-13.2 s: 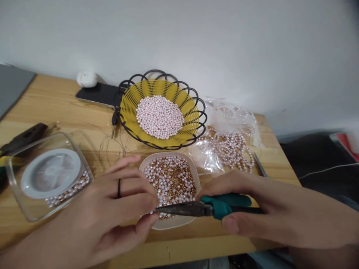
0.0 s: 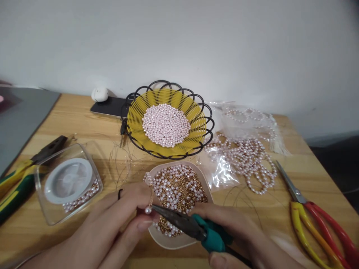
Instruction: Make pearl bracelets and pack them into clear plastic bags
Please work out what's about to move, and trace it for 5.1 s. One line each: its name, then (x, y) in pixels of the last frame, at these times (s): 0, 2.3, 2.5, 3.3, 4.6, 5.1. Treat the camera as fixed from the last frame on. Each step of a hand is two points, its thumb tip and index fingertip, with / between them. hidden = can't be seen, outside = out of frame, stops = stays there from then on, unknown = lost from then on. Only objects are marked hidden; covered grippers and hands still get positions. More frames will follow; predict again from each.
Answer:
left hand: (150, 214)/(167, 210) (147, 231)/(170, 214) (150, 231)/(168, 231) (144, 221)/(160, 212) unknown

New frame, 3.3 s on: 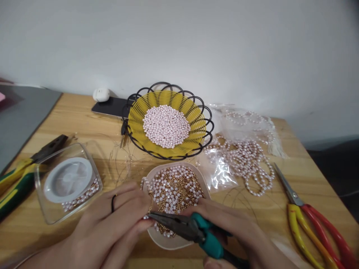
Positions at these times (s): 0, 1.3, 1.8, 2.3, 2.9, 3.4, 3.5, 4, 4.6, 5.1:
teal-handled needle-nose pliers: hidden (203, 229) (201, 227) (210, 227) (209, 224) (207, 227) (207, 227) (205, 228) (205, 227) (203, 226)

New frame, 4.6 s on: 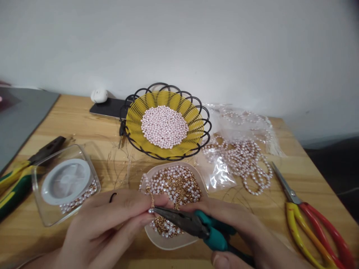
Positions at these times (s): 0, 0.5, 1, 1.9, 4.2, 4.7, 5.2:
pink pearl bracelet with gold clasp: (146, 186) (146, 185) (146, 184) (146, 183) (151, 177) (149, 178) (149, 176)
right hand: (204, 259)/(184, 210) (196, 256)/(176, 212) (195, 243)/(182, 198) (190, 240)/(179, 198) (198, 251)/(187, 232) (193, 244)/(188, 226) (196, 247)/(189, 231)

